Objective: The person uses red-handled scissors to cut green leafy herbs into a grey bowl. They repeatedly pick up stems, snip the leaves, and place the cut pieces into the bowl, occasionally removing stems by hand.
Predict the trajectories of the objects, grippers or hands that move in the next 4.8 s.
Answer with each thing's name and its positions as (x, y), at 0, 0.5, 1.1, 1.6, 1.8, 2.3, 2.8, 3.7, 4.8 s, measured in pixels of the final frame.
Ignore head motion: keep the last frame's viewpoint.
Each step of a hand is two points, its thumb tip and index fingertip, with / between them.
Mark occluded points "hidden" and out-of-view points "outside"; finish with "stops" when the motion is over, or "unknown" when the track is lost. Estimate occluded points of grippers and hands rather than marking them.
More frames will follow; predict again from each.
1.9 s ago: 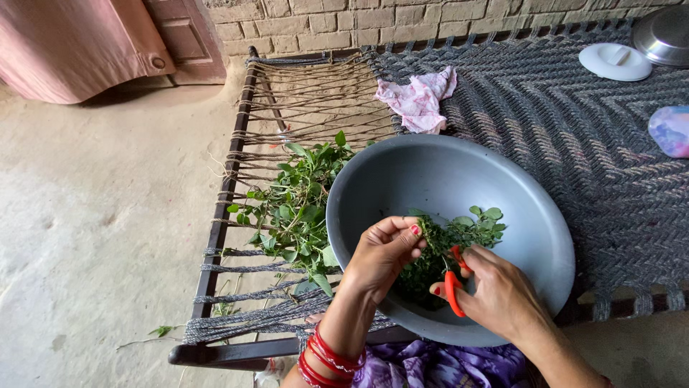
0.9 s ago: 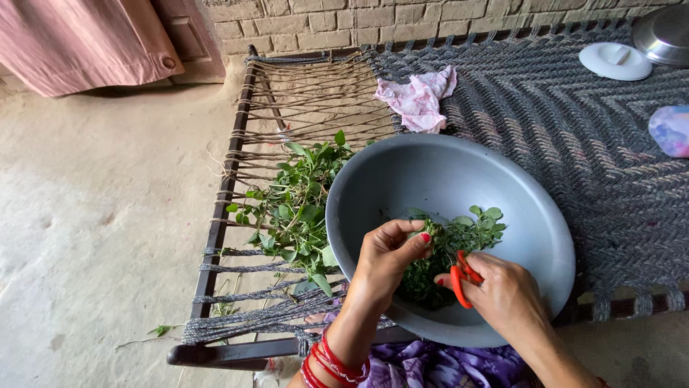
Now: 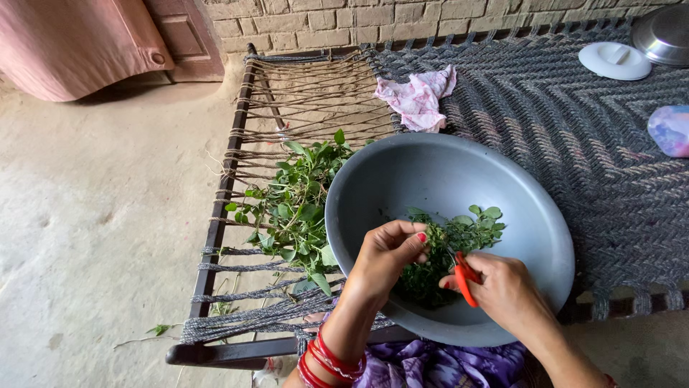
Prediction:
right hand: (452, 278)/(451, 269) (434, 293)/(457, 269) (449, 284)/(453, 272) (454, 275)/(458, 268) (449, 280)/(451, 275) (429, 294)/(448, 271) (440, 285)/(457, 277) (431, 290)/(452, 266) (451, 278)/(450, 276)

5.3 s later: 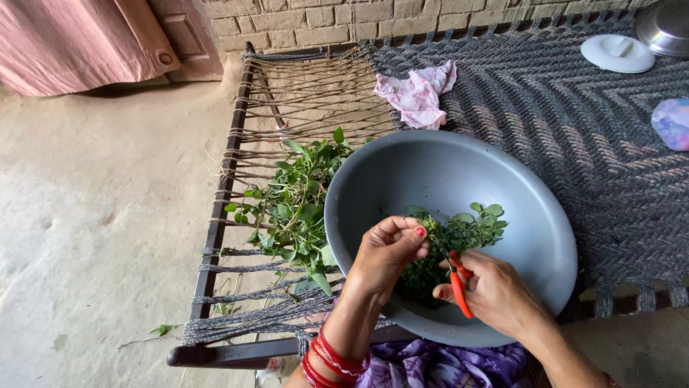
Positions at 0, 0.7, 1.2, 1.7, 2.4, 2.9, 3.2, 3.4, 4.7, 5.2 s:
red-handled scissors: (455, 276) (458, 272) (459, 272) (517, 246) (543, 233) (538, 233) (543, 227) (540, 222) (494, 243) (462, 256)
bunch of leafy green herb sprigs: (480, 223) (480, 223) (480, 223) (480, 223) (497, 217) (493, 219) (485, 212) (482, 216) (469, 225) (453, 224)
left hand: (419, 231)/(421, 228) (421, 233)/(424, 229) (425, 234)/(426, 233) (439, 222)/(436, 214) (482, 229)/(496, 214) (481, 215)/(491, 210) (496, 215)/(492, 213) (491, 221)/(492, 223) (453, 226)/(466, 224) (442, 218)/(454, 209)
right hand: (430, 291)/(445, 266) (434, 287)/(453, 272) (447, 277)/(447, 270) (506, 251)/(517, 259) (538, 245)/(527, 236) (535, 246)/(524, 237) (536, 242)/(526, 224) (529, 240)/(523, 213) (474, 242)/(485, 229) (464, 266)/(465, 240)

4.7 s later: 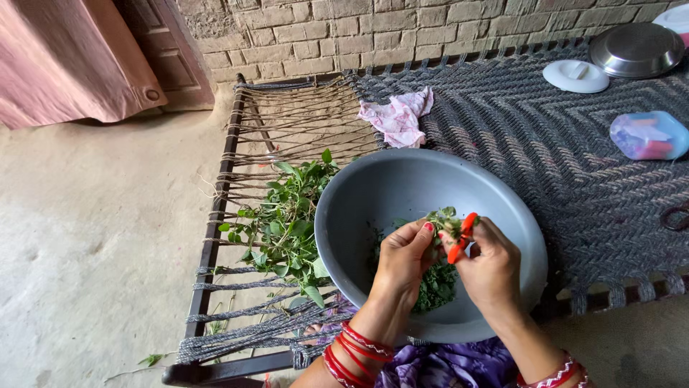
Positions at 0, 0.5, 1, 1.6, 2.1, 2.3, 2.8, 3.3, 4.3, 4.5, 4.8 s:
red-handled scissors: (462, 236) (436, 250) (458, 238) (449, 248) (453, 249) (459, 240) (456, 251) (458, 246) (444, 268) (445, 264) (443, 269)
bunch of leafy green herb sprigs: (441, 223) (428, 224) (433, 234) (423, 238) (424, 240) (430, 237) (434, 249) (411, 229) stops
left hand: (428, 225)/(439, 223) (418, 219)/(429, 210) (428, 233)/(434, 229) (431, 239)/(440, 238) (428, 243)/(437, 241) (428, 241)/(437, 238) (425, 241)/(435, 242) (406, 229)/(413, 224) stops
right hand: (446, 236)/(454, 224) (439, 260)/(438, 236) (442, 248)/(444, 231) (449, 251)/(443, 233) (448, 257)/(440, 232) (439, 250)/(440, 225) (439, 257)/(436, 238) (450, 260)/(447, 233) (432, 276)/(443, 260) (436, 264)/(437, 254) (423, 285)/(438, 250)

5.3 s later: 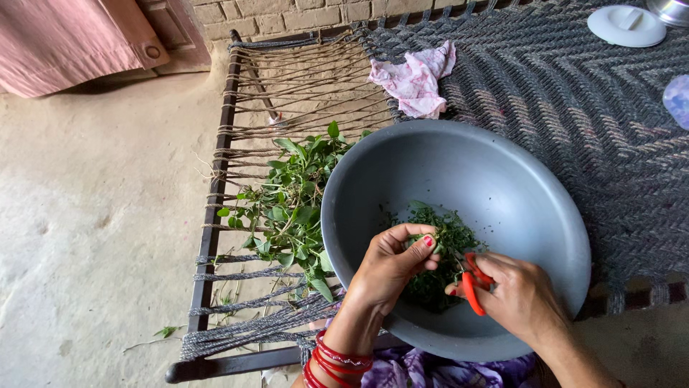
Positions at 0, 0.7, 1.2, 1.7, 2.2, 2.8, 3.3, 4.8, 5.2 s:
red-handled scissors: (469, 279) (462, 277) (467, 274) (461, 277) (469, 277) (463, 278) (466, 278) (479, 257) (480, 257)
bunch of leafy green herb sprigs: (436, 241) (437, 236) (433, 235) (438, 238) (430, 231) (436, 235) (430, 231) (449, 244) (451, 247)
left hand: (428, 239)/(437, 234) (426, 236)/(434, 229) (423, 236)/(431, 228) (431, 242)/(437, 232) (420, 234)/(428, 225) (427, 238)/(434, 229) (419, 233)/(427, 225) (437, 242)/(447, 242) (438, 246)/(444, 245)
right hand: (449, 288)/(470, 266) (440, 294)/(460, 262) (451, 280)/(467, 273) (436, 294)/(462, 265) (450, 287)/(457, 263) (438, 293)/(465, 266) (439, 293)/(467, 266) (451, 259)/(456, 233) (452, 261)/(459, 240)

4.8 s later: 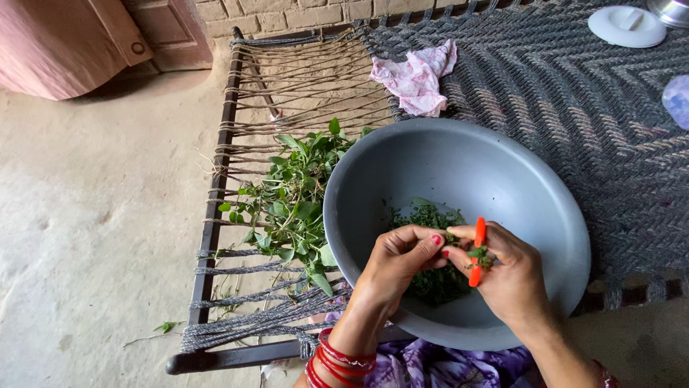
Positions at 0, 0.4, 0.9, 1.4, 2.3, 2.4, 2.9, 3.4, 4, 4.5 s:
red-handled scissors: (477, 252) (478, 253) (462, 271) (468, 267) (464, 270) (461, 272) (459, 270) (462, 270) (465, 270) (457, 272)
bunch of leafy green herb sprigs: (447, 239) (449, 243) (428, 227) (436, 232) (422, 226) (421, 226) (431, 233) (426, 230) (423, 232) (426, 226)
left hand: (435, 237)/(445, 237) (436, 242)/(443, 240) (419, 227)/(426, 221) (429, 233)/(434, 228) (416, 227)/(422, 223) (411, 226)/(418, 221) (425, 232)/(430, 228) (420, 232)/(426, 227) (421, 230)/(425, 228) (419, 228)/(423, 223)
right hand: (449, 254)/(454, 228) (450, 257)/(457, 236) (432, 284)/(460, 250) (451, 272)/(476, 264) (439, 277)/(456, 255) (433, 287)/(461, 258) (434, 280)/(460, 260) (433, 285)/(469, 265) (447, 258)/(453, 258) (428, 284)/(460, 260)

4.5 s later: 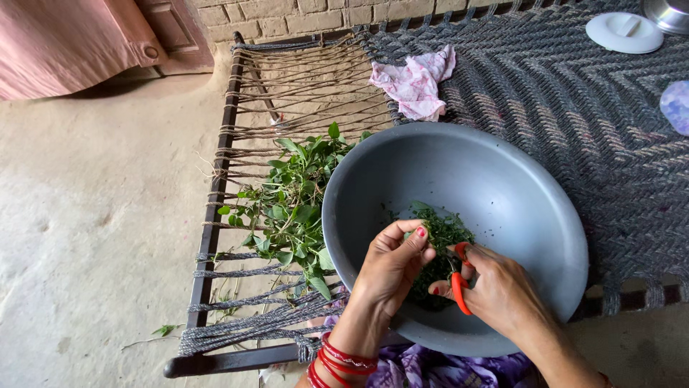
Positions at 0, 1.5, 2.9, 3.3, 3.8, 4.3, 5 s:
red-handled scissors: (458, 275) (463, 273) (487, 252) (461, 274) stops
bunch of leafy green herb sprigs: (427, 228) (434, 239) (447, 245) (427, 230) (435, 239) (425, 232) (427, 237)
left hand: (420, 231)/(424, 226) (429, 241)/(433, 237) (439, 247)/(445, 243) (416, 231)/(423, 227) (429, 237)/(434, 234) (418, 233)/(423, 228) (418, 233)/(424, 228)
right hand: (428, 287)/(461, 263) (438, 280)/(460, 268) (458, 255)/(458, 242) (435, 287)/(456, 253) (442, 277)/(464, 268) (431, 288)/(466, 277) (453, 268)/(453, 265)

